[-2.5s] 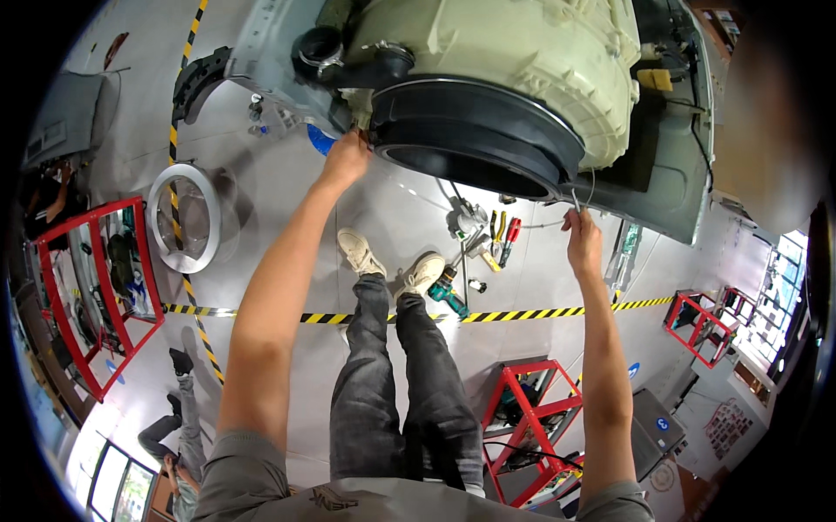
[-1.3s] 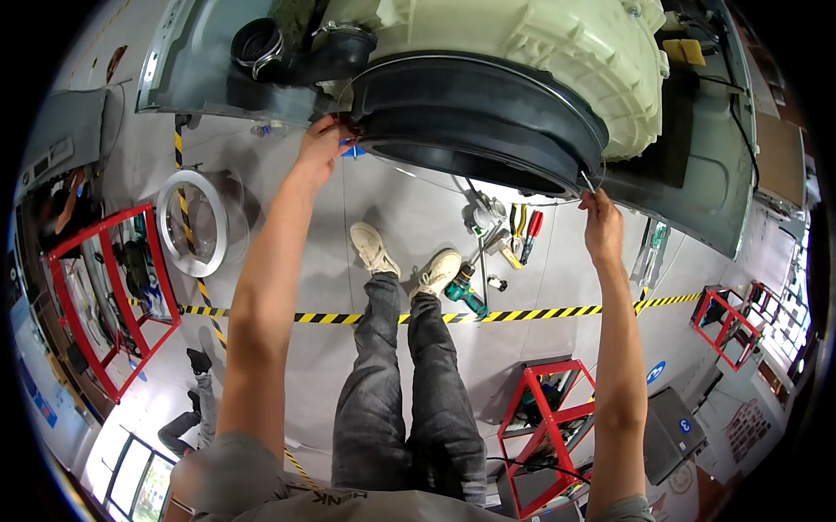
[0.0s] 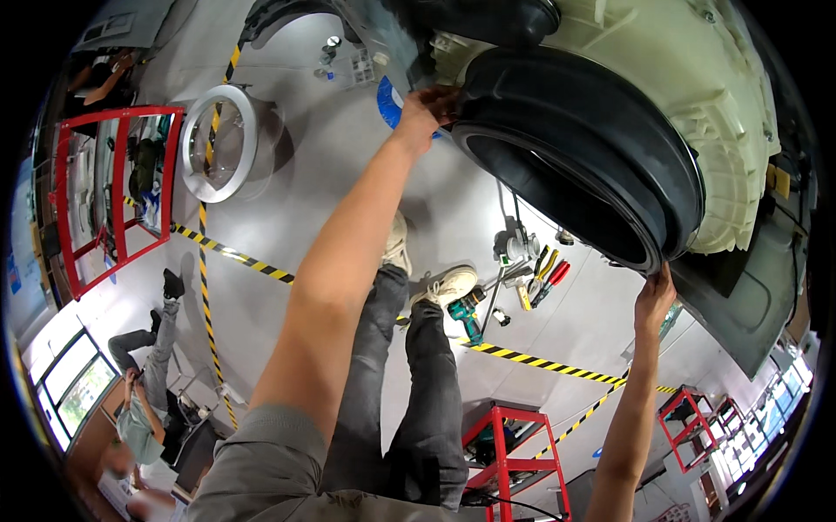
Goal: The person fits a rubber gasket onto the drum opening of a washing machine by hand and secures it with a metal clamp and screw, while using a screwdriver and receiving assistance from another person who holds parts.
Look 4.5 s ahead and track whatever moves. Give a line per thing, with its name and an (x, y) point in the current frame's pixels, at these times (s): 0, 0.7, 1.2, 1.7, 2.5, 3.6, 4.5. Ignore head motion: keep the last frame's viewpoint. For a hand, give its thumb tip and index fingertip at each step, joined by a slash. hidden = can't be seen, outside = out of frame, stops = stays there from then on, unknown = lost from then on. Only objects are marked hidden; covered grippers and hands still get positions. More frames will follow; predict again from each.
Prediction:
thin metal wire clamp ring: (614, 74) (616, 28) (627, 27) (624, 23) (619, 27) hidden (571, 16)
left hand: (452, 95)/(457, 92) (461, 95)/(466, 76) (458, 96)/(465, 84) (458, 93)/(465, 76) (459, 97)/(467, 84) (455, 94)/(463, 66) (454, 103)/(458, 99)
right hand: (655, 272)/(659, 255) (662, 282)/(662, 274) (664, 278)/(668, 270) (669, 277)/(667, 271) (674, 277)/(673, 271) (671, 258)/(683, 249) (705, 279)/(717, 276)

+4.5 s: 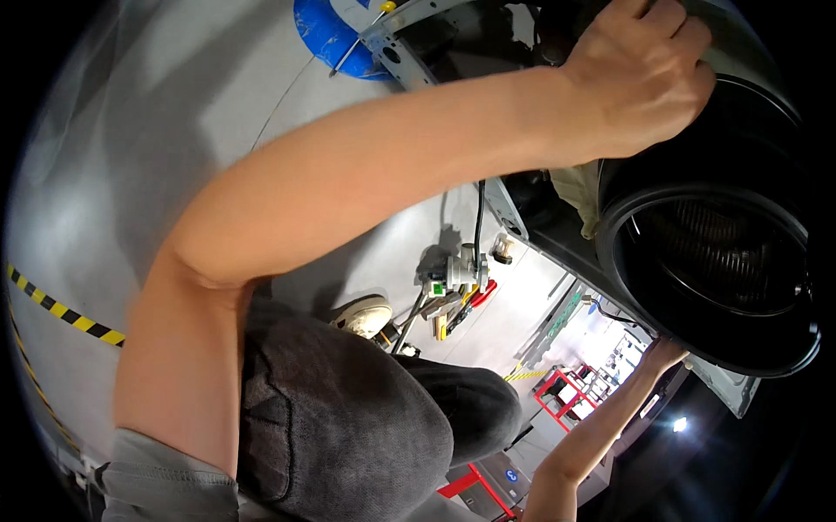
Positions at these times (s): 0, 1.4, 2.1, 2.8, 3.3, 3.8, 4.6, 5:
thin metal wire clamp ring: (751, 89) (719, 96) (722, 112) (716, 101) (721, 96) (719, 174) (705, 240) (728, 209)
left hand: (684, 80)/(690, 78) (610, 126)/(624, 103) (594, 149)/(609, 126) (590, 146)/(610, 123) (595, 145)/(611, 118) (577, 140)/(582, 121) (528, 83)/(524, 50) (600, 141)/(588, 108)

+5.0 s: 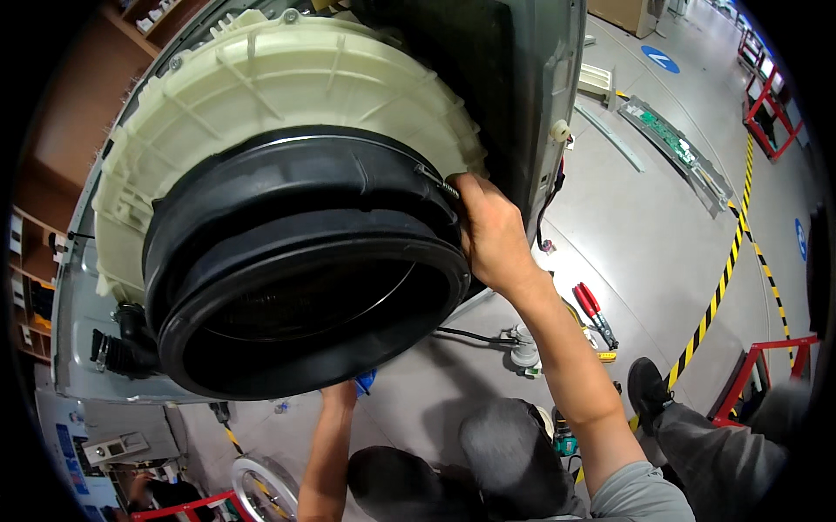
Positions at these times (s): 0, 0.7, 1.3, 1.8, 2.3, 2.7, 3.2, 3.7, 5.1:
thin metal wire clamp ring: (333, 137) (309, 135) (265, 114) (385, 132) (362, 133) (352, 136) (397, 209) (412, 222) hidden
long screw with spring: (438, 181) (464, 185) (513, 167) (468, 266) (438, 307) (433, 319) (424, 329) (419, 326) hidden
left hand: (342, 339)/(337, 324) (343, 348)/(337, 329) (345, 345)/(343, 334) (341, 337)/(349, 324) (340, 335)/(347, 319) (341, 339)/(349, 323) (341, 339)/(350, 320) (350, 335)/(358, 315) (422, 369)/(406, 334)
right hand: (464, 209)/(456, 184) (478, 210)/(457, 180) (499, 203)/(493, 210) (482, 292)/(476, 295) (465, 322)/(460, 332) (465, 332)/(467, 334) (459, 345)/(464, 343) (456, 350)/(463, 347) (446, 376)/(442, 354)

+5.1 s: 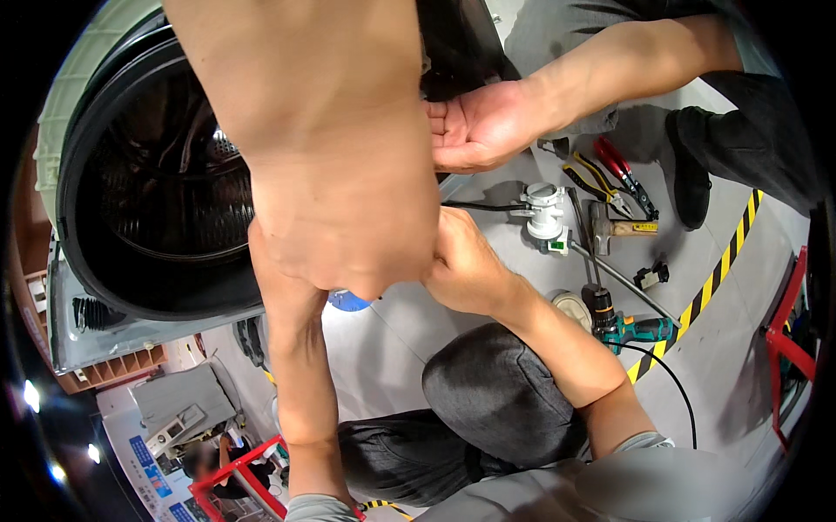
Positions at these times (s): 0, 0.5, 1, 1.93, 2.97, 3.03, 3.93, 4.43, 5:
left hand: (337, 225)/(320, 186) (264, 154)/(278, 121) (272, 187)/(290, 183) (350, 261)/(361, 258) (404, 241)/(415, 242) (404, 239)/(416, 240) (412, 243)/(424, 243) stops
right hand: (393, 238)/(379, 207) (410, 219)/(398, 184) (374, 300)/(372, 281) (397, 330)/(391, 306) (391, 429)/(392, 421) (390, 429)/(392, 421) (385, 426)/(387, 416) stops

